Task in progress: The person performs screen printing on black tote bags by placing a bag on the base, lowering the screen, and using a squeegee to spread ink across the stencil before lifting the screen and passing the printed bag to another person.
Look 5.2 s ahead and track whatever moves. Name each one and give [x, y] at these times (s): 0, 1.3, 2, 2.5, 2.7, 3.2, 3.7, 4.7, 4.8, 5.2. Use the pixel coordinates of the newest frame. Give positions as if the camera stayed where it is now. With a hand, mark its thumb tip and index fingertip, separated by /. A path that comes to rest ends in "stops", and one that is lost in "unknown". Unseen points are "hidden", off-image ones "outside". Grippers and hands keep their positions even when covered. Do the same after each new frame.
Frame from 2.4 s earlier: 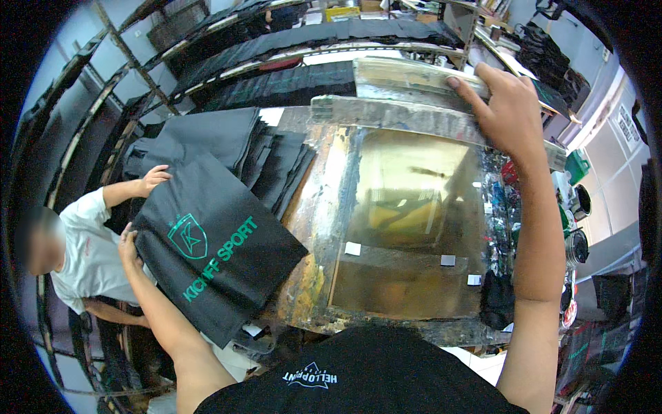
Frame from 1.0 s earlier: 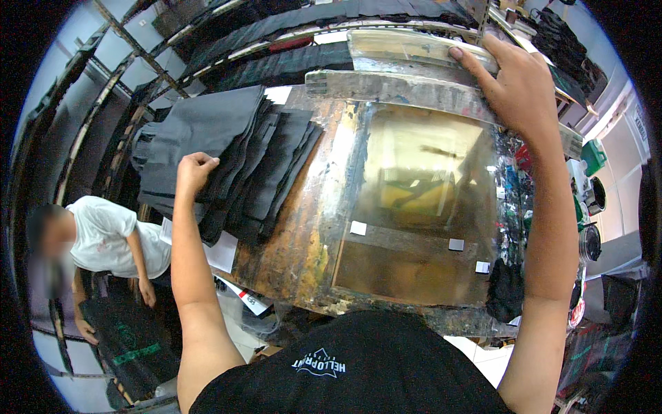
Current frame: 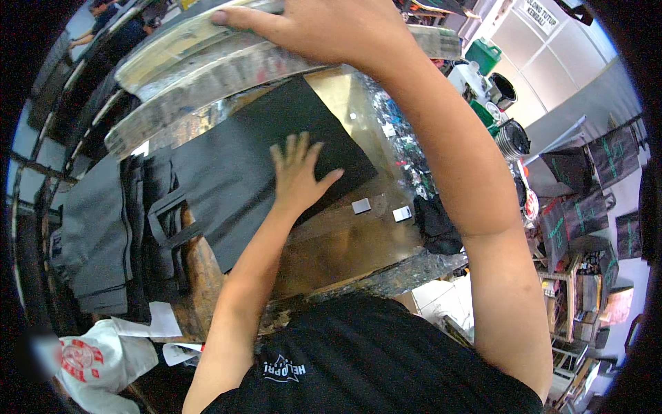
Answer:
wooden screen printing frame with green ink: [264, 75] [279, 153] [289, 149] [296, 149] [295, 148] [299, 148] stops
wooden squeegee: [217, 43] [273, 148] [293, 196] [270, 97] [266, 79] [269, 84] [272, 91] [308, 211] [307, 209] [314, 226]
black tote bag: [269, 166] [301, 213] [301, 213] [301, 213] [301, 213] [301, 213] [283, 157] hidden hidden hidden
left hand: [339, 171]/[320, 141] [226, 213]/[202, 190] [273, 254]/[228, 232] [276, 263]/[229, 238] [274, 262]/[229, 235] [249, 169]/[215, 141] [269, 93]/[244, 94] [305, 221]/[276, 216] [304, 223]/[274, 208] [263, 258]/[233, 238]
right hand: [218, 11]/[292, 10] [298, 150]/[318, 109] [330, 199]/[323, 171] [299, 98]/[290, 77] [292, 81]/[284, 59] [291, 77]/[284, 66] [296, 87]/[289, 73] [338, 199]/[333, 193] [337, 199]/[334, 190] [338, 232]/[326, 215]

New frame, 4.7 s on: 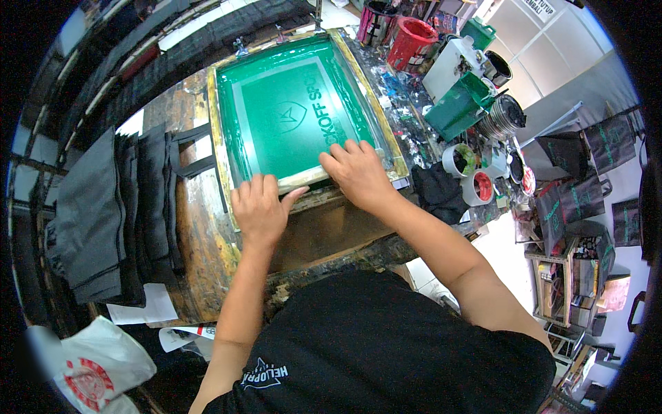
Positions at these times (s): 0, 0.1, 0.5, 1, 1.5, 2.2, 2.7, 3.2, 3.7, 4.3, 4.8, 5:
wooden screen printing frame with green ink: [298, 119] [298, 119] [296, 123] [291, 104] [270, 62] [263, 30] stops
wooden squeegee: [305, 180] [305, 177] [311, 194] [289, 146] [231, 21] outside outside outside outside outside outside outside
left hand: [302, 190]/[272, 186] [302, 192]/[271, 177] [260, 233]/[229, 213] [223, 200]/[182, 186] [238, 193]/[197, 180] [120, 167]/[120, 146] [81, 326]/[75, 316] [82, 326]/[81, 324] [121, 241]/[117, 249] [107, 242]/[105, 247] [119, 257]/[111, 256] [123, 261]/[111, 255]
right hand: [336, 168]/[331, 161] [335, 167]/[331, 158] [336, 201]/[323, 183] [312, 155]/[310, 108] outside outside outside outside outside outside outside outside

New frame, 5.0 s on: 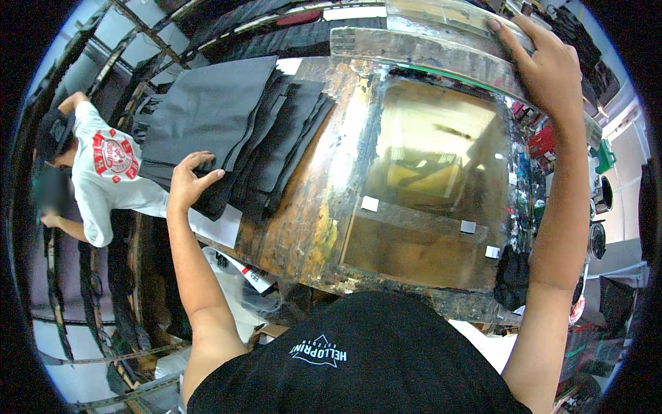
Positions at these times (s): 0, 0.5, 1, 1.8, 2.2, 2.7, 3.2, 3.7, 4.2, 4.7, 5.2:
wooden screen printing frame with green ink: [455, 62] [453, 61] [453, 62] [454, 69] [467, 74] [473, 66] [480, 75] [476, 73] [473, 79] [460, 134] [443, 154]
wooden squeegee: [465, 23] [462, 21] [463, 21] [463, 28] [464, 30] [463, 21] [460, 25] [450, 24] [438, 35] [454, 124] [424, 187]
black tote bag: [209, 112] [207, 114] [208, 114] [209, 109] [205, 97] [276, 113] [430, 141] [441, 156] [442, 160] [441, 196] [441, 196]
left hand: [221, 171]/[210, 158] [208, 160]/[206, 159] [204, 163]/[207, 166] [205, 158]/[195, 148] [183, 143]/[185, 126] [310, 165]/[336, 145] [458, 231]/[469, 195] [485, 249]/[489, 207] [454, 263]/[459, 211] [372, 157]/[359, 126] [370, 224]/[343, 182]
right hand: [499, 31]/[509, 19] [500, 30]/[511, 24] [499, 32]/[510, 24] [497, 37]/[512, 25] [491, 34]/[509, 23] [486, 13]/[515, 42] [482, 11]/[506, 34] [481, 5]/[500, 24] [484, 12]/[505, 38] [474, 139]/[498, 118] [455, 210]/[462, 179]

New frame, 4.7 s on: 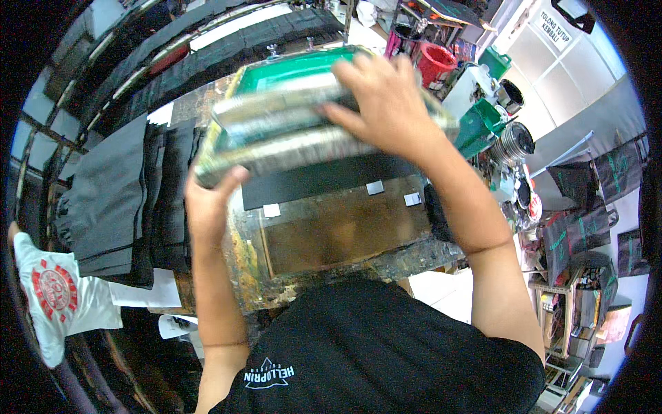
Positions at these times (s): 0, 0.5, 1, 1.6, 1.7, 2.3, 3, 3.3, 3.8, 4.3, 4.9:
wooden screen printing frame with green ink: [310, 109] [317, 133] [317, 134] [321, 131] [321, 131] [321, 131] [321, 131] [321, 131] [322, 138] [320, 103] [303, 44]
wooden squeegee: [300, 103] [312, 172] [299, 105] [290, 64] [291, 67] [299, 85] [321, 178] [320, 184] [329, 200] [309, 111] [270, 9]
black tote bag: [321, 176] [321, 176] [321, 176] [321, 176] [321, 176] [321, 176] [321, 176] [321, 176] [321, 176] [321, 176] [324, 134]
left hand: [243, 170]/[224, 147] [284, 229]/[242, 203] [285, 240]/[241, 213] [276, 229]/[237, 191] [270, 194]/[235, 153] [295, 86]/[274, 85] [319, 185]/[293, 183] [316, 200]/[290, 176] [275, 239]/[244, 212] [224, 168]/[196, 153] [263, 201]/[230, 179]
right hand: [326, 107]/[343, 75] [352, 179]/[344, 148] [329, 107]/[320, 85] [316, 65]/[306, 47] [316, 65]/[307, 48] [323, 83]/[315, 72] [352, 171]/[345, 164] [353, 178]/[345, 166] [353, 213]/[349, 188] [314, 121]/[352, 87] outside

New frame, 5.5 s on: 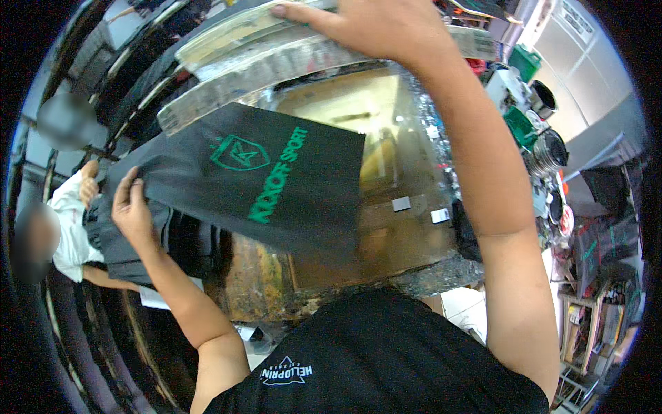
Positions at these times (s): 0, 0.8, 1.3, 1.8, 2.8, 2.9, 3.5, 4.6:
wooden screen printing frame with green ink: [316, 67] [304, 62] [305, 58] [304, 54] [321, 59] [322, 60] [316, 64] [340, 145]
wooden squeegee: [274, 33] [276, 24] [279, 19] [275, 18] [264, 20] [262, 20] [249, 43] [338, 192]
black tote bag: [259, 171] [135, 241] [135, 241] [135, 241] hidden hidden hidden hidden
black tote bag: [116, 238] [116, 238] [134, 211] [135, 210] [343, 144] [345, 145] [346, 150] hidden
left hand: [138, 182]/[135, 170] [114, 297]/[109, 303] [161, 247]/[151, 249] [178, 219]/[173, 217] [375, 186]/[363, 155] [378, 188]/[366, 156] [388, 190]/[369, 156] [311, 246]/[267, 219]
right hand: [274, 8]/[339, 11] [303, 10]/outside [313, 12]/outside [300, 7]/outside outside [276, 1]/outside [274, 1]/[337, 4] [376, 194]/[366, 166]

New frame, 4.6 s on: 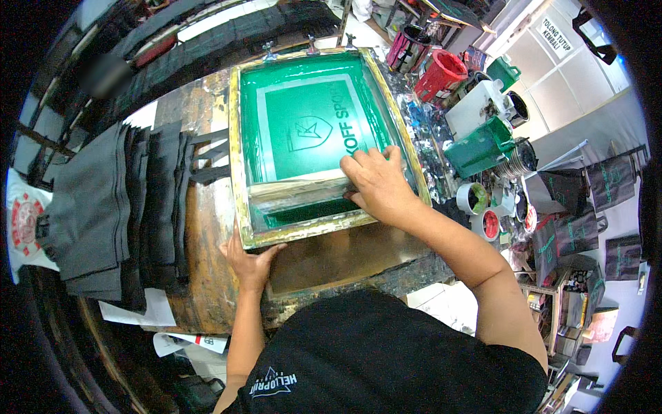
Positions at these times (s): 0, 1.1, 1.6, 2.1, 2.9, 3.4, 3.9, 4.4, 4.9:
wooden screen printing frame with green ink: [321, 140] [322, 139] [322, 139] [322, 139] [322, 139] [322, 145] [321, 123] [313, 59] [309, 50]
wooden squeegee: [316, 190] [287, 65] [293, 69] [305, 114] [326, 204] [333, 211] [325, 89] outside outside
black tote bag: hidden hidden hidden hidden hidden hidden [352, 184] [330, 139] [279, 144]
left hand: [282, 246]/[234, 219] [275, 243]/[233, 213] [288, 76]/[268, 63] [297, 121]/[272, 118] [309, 235]/[280, 204] [270, 252]/[237, 224] [210, 172]/[164, 156] [257, 213]/[226, 188] [145, 167]/[142, 143]
right hand: [354, 192]/[347, 163] [315, 67]/[308, 46] [320, 73]/[312, 56] [335, 115]/[327, 98] [355, 210]/[354, 192] [355, 227]/[358, 198] [333, 97]/[376, 71] outside outside

